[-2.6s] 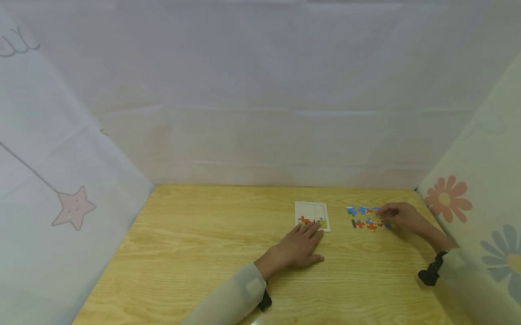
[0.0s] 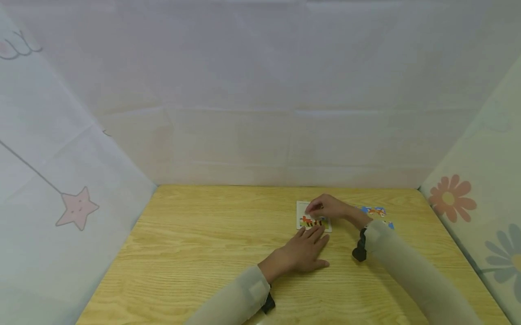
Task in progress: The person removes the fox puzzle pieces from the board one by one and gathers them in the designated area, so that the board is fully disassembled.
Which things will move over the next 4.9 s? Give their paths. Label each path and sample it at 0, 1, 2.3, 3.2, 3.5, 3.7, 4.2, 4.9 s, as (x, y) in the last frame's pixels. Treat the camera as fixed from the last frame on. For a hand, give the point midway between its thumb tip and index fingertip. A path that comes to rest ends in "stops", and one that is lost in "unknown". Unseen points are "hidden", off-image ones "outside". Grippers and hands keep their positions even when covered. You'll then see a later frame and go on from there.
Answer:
orange and green puzzle piece: (305, 221) (305, 221) (309, 217) (327, 218) (332, 220) (337, 221) (345, 226) (357, 233)
right hand: (301, 214) (299, 216) (303, 210) (320, 212) (325, 214) (329, 216) (338, 221) (350, 227)

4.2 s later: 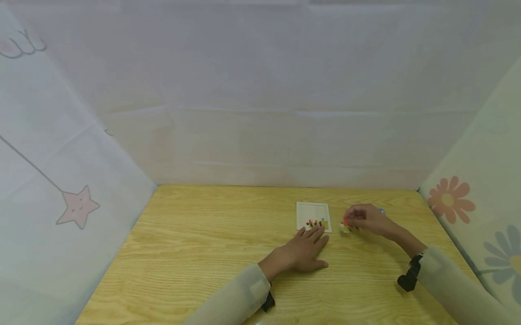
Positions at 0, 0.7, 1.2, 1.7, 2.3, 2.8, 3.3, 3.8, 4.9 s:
orange and green puzzle piece: (345, 227) (357, 233) (362, 235) stops
right hand: (339, 221) (350, 227) (355, 230) (357, 232) (357, 232) (353, 227) (340, 221) (326, 214) (309, 214)

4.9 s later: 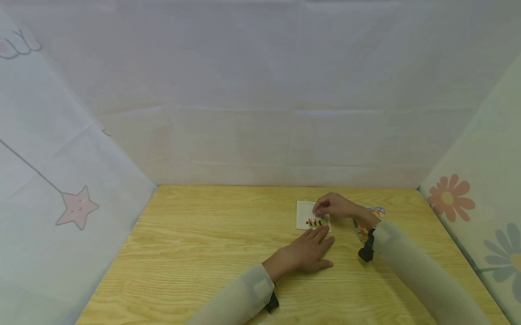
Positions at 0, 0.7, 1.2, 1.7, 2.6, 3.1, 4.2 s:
puzzle piece with dark fox legs: (314, 222) (314, 222) (315, 222) (315, 221) (318, 215) (325, 216) (357, 226)
right hand: (309, 213) (307, 215) (307, 218) (307, 218) (311, 211) (319, 210) (349, 222)

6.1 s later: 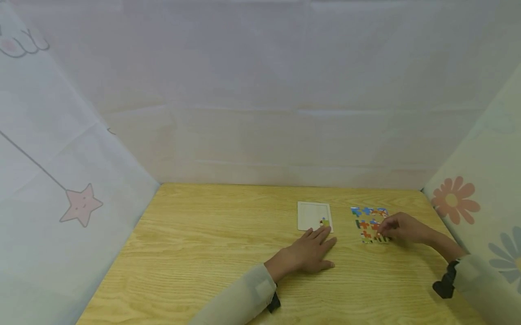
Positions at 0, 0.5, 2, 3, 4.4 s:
right hand: (374, 234) (374, 233) (330, 216) (318, 218) (318, 219)

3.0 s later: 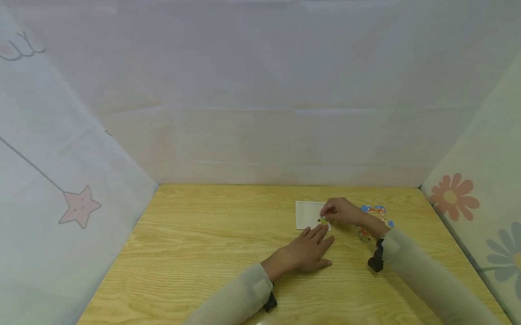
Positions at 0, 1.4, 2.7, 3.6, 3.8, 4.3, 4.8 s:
yellow-green corner puzzle piece: (323, 221) (324, 222) (336, 219) (366, 223) (374, 225) (385, 231) (392, 235)
right hand: (316, 217) (316, 218) (329, 213) (357, 219) (364, 220) (375, 224) (383, 226)

